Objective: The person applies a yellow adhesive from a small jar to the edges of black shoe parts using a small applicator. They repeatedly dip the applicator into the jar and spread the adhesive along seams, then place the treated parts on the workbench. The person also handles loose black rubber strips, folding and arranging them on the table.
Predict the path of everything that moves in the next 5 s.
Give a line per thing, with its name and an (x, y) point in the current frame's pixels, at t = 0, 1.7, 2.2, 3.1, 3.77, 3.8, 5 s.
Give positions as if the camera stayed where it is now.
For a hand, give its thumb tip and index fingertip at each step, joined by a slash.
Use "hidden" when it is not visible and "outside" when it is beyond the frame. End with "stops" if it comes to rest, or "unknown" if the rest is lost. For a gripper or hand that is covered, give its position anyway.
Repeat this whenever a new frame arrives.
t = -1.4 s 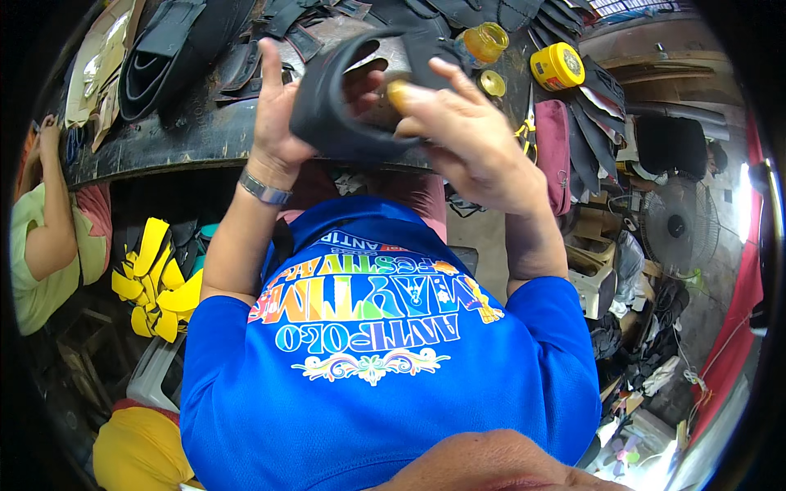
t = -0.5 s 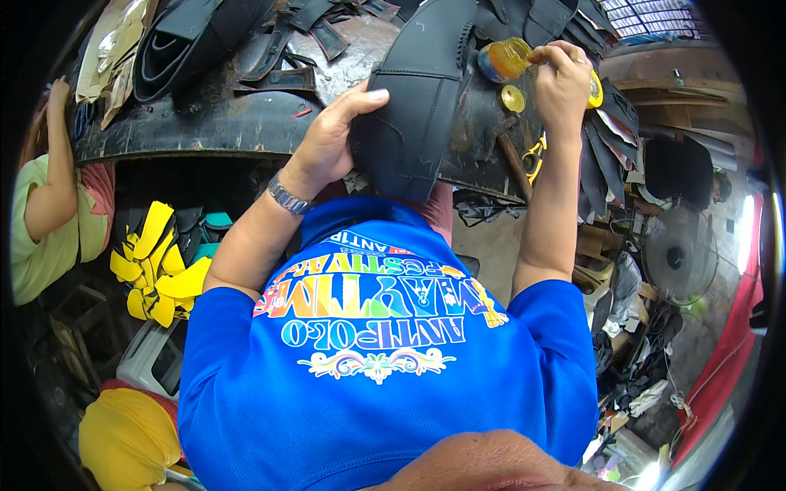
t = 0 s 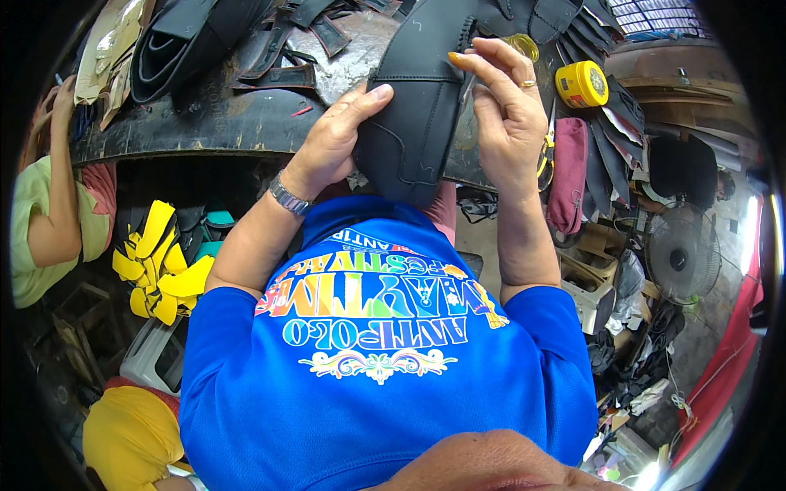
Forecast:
black shoe upper: (415, 98) (417, 102) (402, 92) outside outside outside hidden
black shoe upper: (187, 31) (187, 31) (187, 31) (187, 31) (187, 31) (187, 31) (390, 145)
left hand: (381, 86)/(411, 85) (387, 79)/(411, 81) (353, 61)/(399, 65) (291, 126)/(303, 102) (187, 122)/(195, 109) (189, 123)/(196, 110) (354, 95)/(394, 97)
right hand: (480, 89)/(457, 56) (501, 93)/(481, 81) (426, 205)/(456, 150) unknown

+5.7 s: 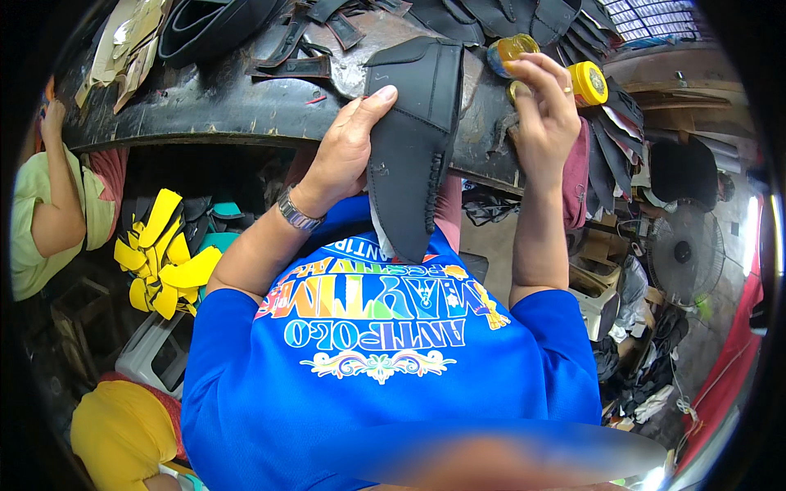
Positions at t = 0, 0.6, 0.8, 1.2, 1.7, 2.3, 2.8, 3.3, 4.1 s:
black shoe upper: (411, 141) (411, 141) (413, 140) (410, 143) (410, 148) (410, 152) (411, 152) (437, 100) (413, 110)
left hand: (384, 86)/(415, 93) (389, 81)/(420, 96) (390, 83)/(417, 99) (387, 86)/(411, 100) (392, 86)/(411, 92) (388, 91)/(407, 95) (385, 90)/(404, 88) (426, 129)/(446, 97) (377, 70)/(422, 79)
right hand: (519, 90)/(512, 67) (461, 125)/(437, 107) (458, 133)/(435, 109) (449, 143)/(429, 119) (459, 133)/(432, 112) (447, 148)/(419, 136) (452, 149)/(425, 145) (486, 82)/(564, 3) (538, 57)/(528, 46)

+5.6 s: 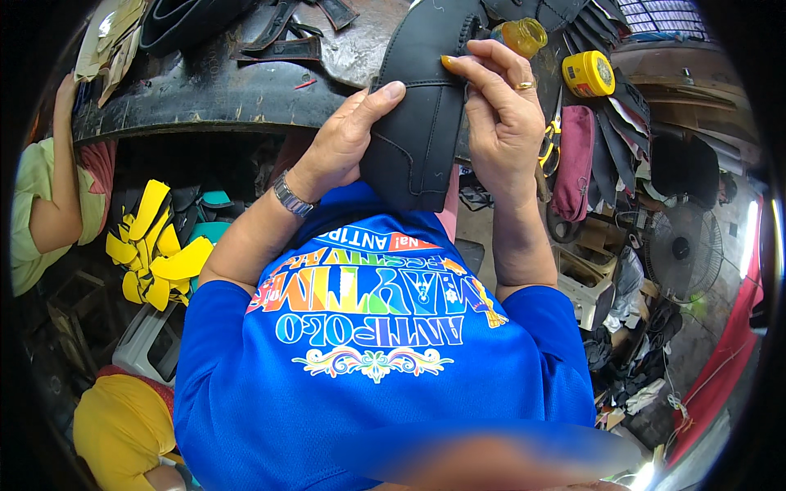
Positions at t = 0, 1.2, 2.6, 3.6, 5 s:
black shoe upper: (420, 104) (420, 106) (415, 111) (352, 31) outside
black shoe upper: (190, 20) (190, 20) (190, 20) (190, 20) outside
left hand: (393, 83)/(423, 91) (397, 87)/(422, 91) (394, 83)/(422, 98) outside (201, 36)/(186, 10)
right hand: (472, 86)/(451, 61) (472, 92)/(453, 67) (476, 94)/(453, 74) (382, 122)/(324, 83) unknown

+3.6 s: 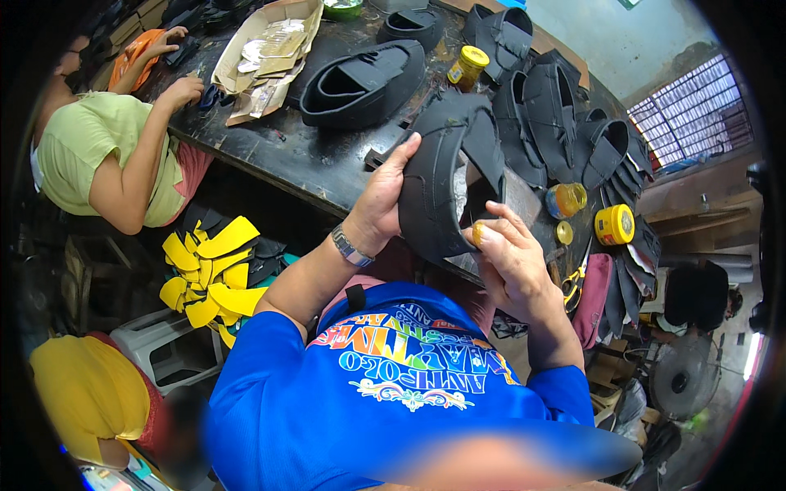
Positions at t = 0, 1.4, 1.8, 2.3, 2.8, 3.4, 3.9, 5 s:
black shoe upper: (452, 172) (380, 27) hidden hidden hidden hidden hidden hidden
black shoe upper: (362, 86) (364, 82) (368, 74) (487, 191) (485, 218) (485, 218) (479, 213) (500, 251)
left hand: (413, 129)/(448, 143) (346, 128)/(343, 99) (342, 124)/(343, 114) (426, 216)/(439, 206) (437, 240)/(435, 205) (448, 280)/(457, 270) (457, 276)/(464, 264) (501, 227)/(511, 220)
right hand: (475, 257)/(465, 231) (431, 38)/outside (481, 161)/(514, 107) (570, 217)/(619, 200) (582, 192)/(583, 189) (580, 201)/(584, 187) (479, 234)/(476, 190) (540, 238)/(556, 212)

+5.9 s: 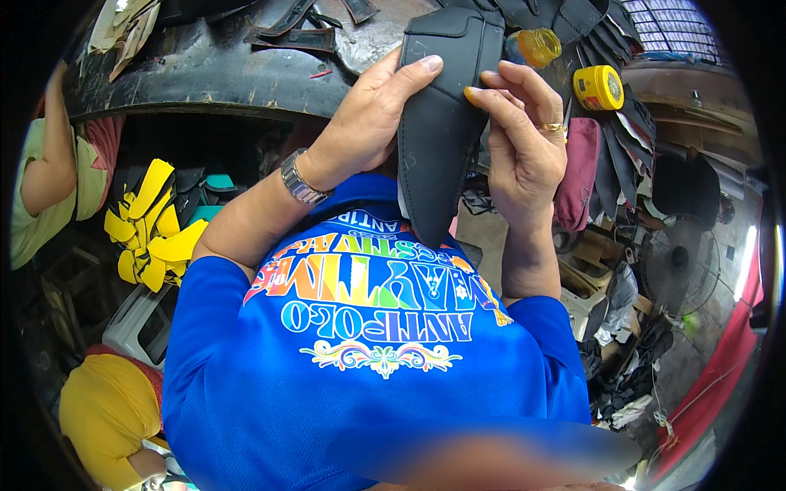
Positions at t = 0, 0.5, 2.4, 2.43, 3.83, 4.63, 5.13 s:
black shoe upper: (442, 117) (440, 120) (437, 125) (437, 126) (437, 94) (443, 103) (442, 100)
left hand: (431, 58)/(450, 53) (431, 61)/(449, 55) (420, 57)/(444, 57) (421, 57)/(444, 57) (400, 58)/(435, 69) (424, 78)/(446, 80) (420, 76)/(444, 77)
right hand: (491, 112)/(472, 93) (486, 126)/(460, 103) (505, 104)/(463, 101) (506, 105)/(462, 101) (555, 51)/(549, 41) (507, 92)/(487, 61) (498, 94)/(478, 63)

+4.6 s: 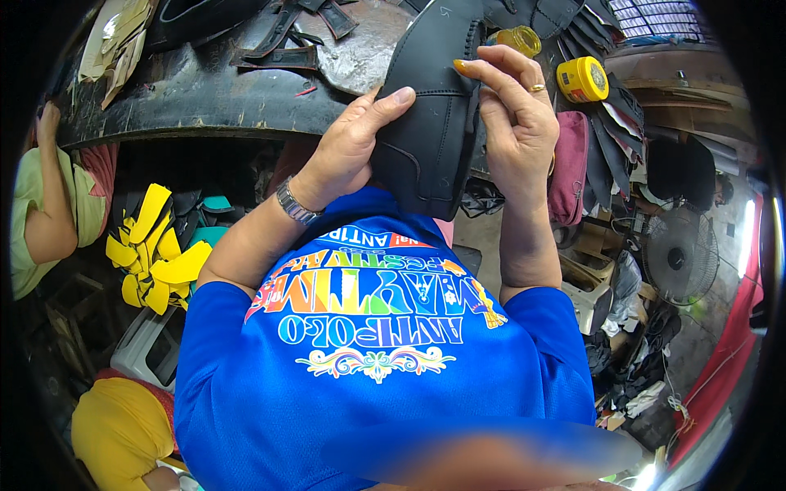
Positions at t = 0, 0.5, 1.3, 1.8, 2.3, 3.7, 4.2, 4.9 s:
black shoe upper: (427, 110) (425, 108) (426, 112) (427, 113) (428, 116) (421, 107) (374, 50) hidden
left hand: (404, 89)/(427, 87) (400, 86)/(425, 85) (402, 80)/(425, 80) (406, 80)/(426, 82) (409, 83)/(432, 87) (386, 76)/(418, 80) (307, 30)/(361, 24) (275, 91)/(284, 72)
right hand: (487, 93)/(464, 65) (478, 97)/(456, 68) (474, 108)/(455, 78) (471, 118)/(453, 95) (479, 115)/(452, 105) (542, 94)/(544, 49) (407, 184)/(371, 147) unknown

